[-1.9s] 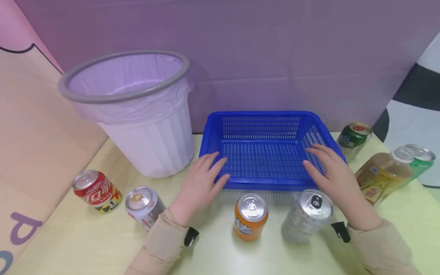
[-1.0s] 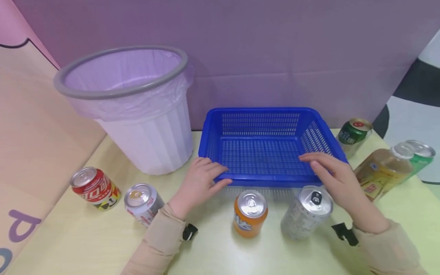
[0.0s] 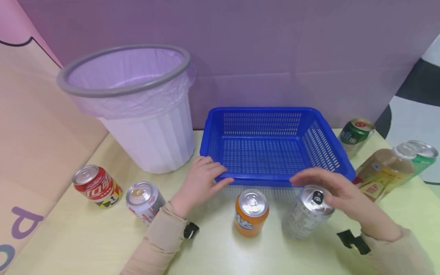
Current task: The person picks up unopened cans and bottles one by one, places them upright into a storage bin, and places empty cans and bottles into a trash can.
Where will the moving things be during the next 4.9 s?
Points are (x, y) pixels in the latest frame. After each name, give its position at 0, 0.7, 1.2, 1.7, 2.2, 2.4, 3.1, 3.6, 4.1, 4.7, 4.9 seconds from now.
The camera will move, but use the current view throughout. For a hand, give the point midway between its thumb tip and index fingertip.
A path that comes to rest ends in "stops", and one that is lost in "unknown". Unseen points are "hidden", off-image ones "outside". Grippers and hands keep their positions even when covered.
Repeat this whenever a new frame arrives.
tall silver can: (307, 212) (307, 212) (307, 212) (307, 211) (306, 213) (307, 214) (308, 213) (310, 208) (315, 201) (320, 182) (322, 171)
right hand: (309, 184) (306, 203) (306, 210) (305, 211) (303, 212) (302, 213) (302, 210) (305, 203) (310, 194) (316, 171) (319, 158)

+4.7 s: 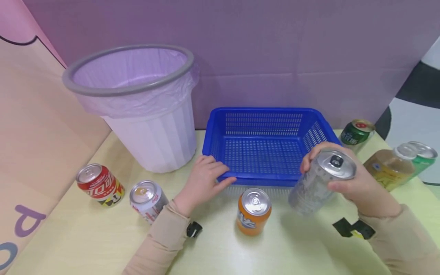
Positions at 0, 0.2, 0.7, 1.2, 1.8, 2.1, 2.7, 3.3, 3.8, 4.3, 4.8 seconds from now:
tall silver can: (320, 182) (323, 171) (325, 155) (323, 142) (322, 124) (321, 119) (311, 119) (310, 118) (306, 119) (304, 124) (300, 127)
right hand: (317, 171) (320, 158) (323, 137) (319, 121) (317, 102) (316, 96) (306, 97) (304, 96) (301, 98) (299, 105) (296, 108)

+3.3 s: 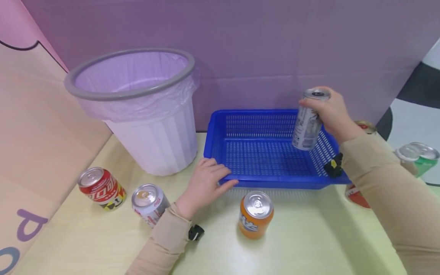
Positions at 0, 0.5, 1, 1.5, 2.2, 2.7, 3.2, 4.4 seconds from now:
tall silver can: (310, 119) (307, 120) (304, 126) (300, 128) (299, 129) stops
right hand: (304, 98) (301, 99) (299, 106) (296, 110) (294, 115) (293, 116) (294, 115) (296, 113)

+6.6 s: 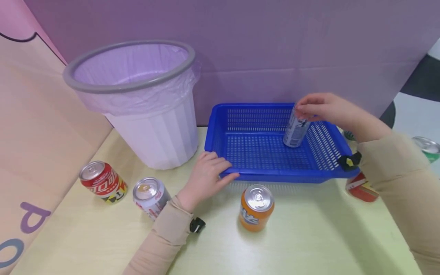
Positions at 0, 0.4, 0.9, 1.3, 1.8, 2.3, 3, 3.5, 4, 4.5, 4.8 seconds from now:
right hand: (296, 109) (292, 128) (287, 154) (288, 162) (291, 161) (283, 169) (262, 191) (255, 200) (251, 204) stops

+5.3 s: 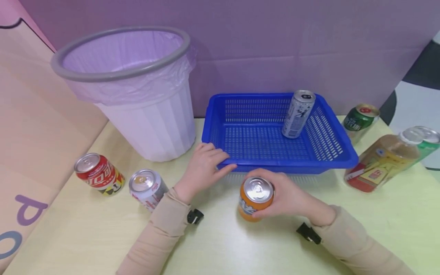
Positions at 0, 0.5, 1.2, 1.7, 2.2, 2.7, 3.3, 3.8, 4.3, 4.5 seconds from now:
orange Fanta can: (256, 199) (262, 193) (283, 179) (311, 165) (326, 156) (337, 141) (325, 133) (316, 133) (309, 135) (307, 137)
right hand: (249, 197) (256, 191) (281, 175) (312, 158) (328, 144) (343, 127) (329, 120) (312, 119) (300, 127) (300, 131)

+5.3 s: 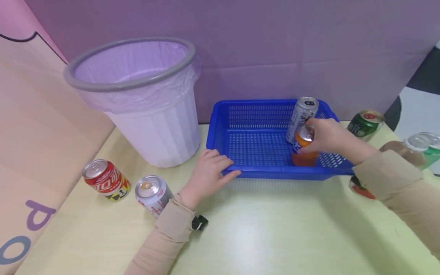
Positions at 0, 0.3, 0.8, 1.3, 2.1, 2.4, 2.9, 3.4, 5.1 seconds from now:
right hand: (302, 142) (302, 143) (304, 141) (304, 141) (302, 143) (302, 139) (313, 139) (318, 145) (342, 150)

